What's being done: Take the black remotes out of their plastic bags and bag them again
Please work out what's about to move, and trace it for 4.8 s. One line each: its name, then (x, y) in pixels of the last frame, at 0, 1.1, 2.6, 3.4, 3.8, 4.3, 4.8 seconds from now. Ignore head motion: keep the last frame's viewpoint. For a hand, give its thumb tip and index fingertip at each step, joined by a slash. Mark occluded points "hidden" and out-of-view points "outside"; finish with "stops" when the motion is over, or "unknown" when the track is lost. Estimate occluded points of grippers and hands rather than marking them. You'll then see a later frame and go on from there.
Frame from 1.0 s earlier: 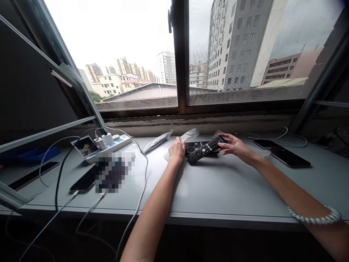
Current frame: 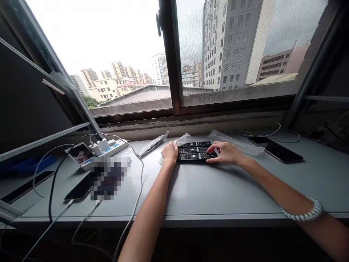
clear plastic bag: (181, 140) (198, 143) (228, 141) stops
left hand: (176, 143)/(174, 146) (199, 143)/(198, 145) (200, 150)/(196, 144) (200, 150)/(195, 144) (199, 150)/(195, 145) (169, 144)/(163, 140) (161, 147)/(151, 143)
right hand: (207, 160)/(209, 154) (209, 143)/(212, 127) (230, 139)/(224, 137) (232, 143)/(227, 144) unknown

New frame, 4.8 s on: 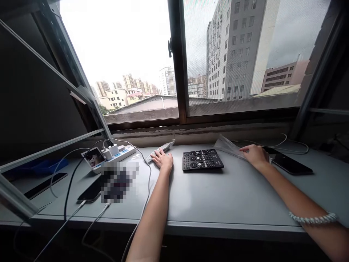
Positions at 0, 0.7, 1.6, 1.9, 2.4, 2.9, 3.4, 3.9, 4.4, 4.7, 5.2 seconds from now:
black remote control: (160, 152) (160, 152) (160, 152) (160, 151) (163, 153) (187, 147) (196, 152) (198, 154) (198, 152) (196, 152) (202, 146)
clear plastic bag: (234, 149) (233, 149) (230, 147) (230, 148) (232, 147) (234, 148) (247, 154) stops
clear plastic bag: (163, 150) (163, 150) (163, 150) (163, 149) (166, 150) (192, 143) (202, 149) (203, 153) (201, 151) (201, 152) (200, 146)
left hand: (168, 154)/(159, 149) (169, 153)/(158, 151) (170, 153)/(159, 152) (167, 154)/(158, 151) (167, 156)/(161, 154) (185, 154)/(184, 145) (197, 157)/(196, 148) (206, 160)/(203, 147) (206, 158)/(205, 145) (202, 158)/(204, 146) (193, 153)/(195, 141)
right hand: (244, 151)/(240, 151) (240, 154)/(235, 153) (234, 150)/(229, 148) (231, 152)/(230, 150) (233, 147)/(230, 146) (225, 145)/(223, 144) (223, 143)/(215, 146) (220, 148)/(216, 153) (219, 150)/(217, 152) (216, 154)/(215, 155) (221, 146)/(219, 149)

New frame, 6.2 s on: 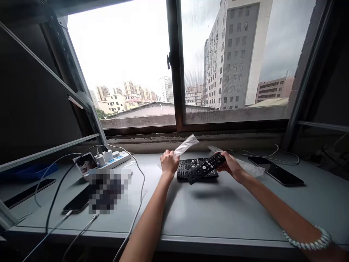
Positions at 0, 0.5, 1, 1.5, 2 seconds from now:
black remote control: (206, 168) (200, 178) (201, 183) stops
clear plastic bag: (183, 147) (195, 157) (201, 162) (200, 152) (225, 157)
left hand: (176, 155)/(176, 156) (192, 161)/(189, 154) (196, 163)/(203, 157) (183, 157)/(187, 143) (220, 192)/(210, 164)
right hand: (220, 153)/(215, 155) (207, 182)/(203, 171) (206, 170)/(206, 158) (219, 153)/(214, 150) (226, 160)/(225, 152)

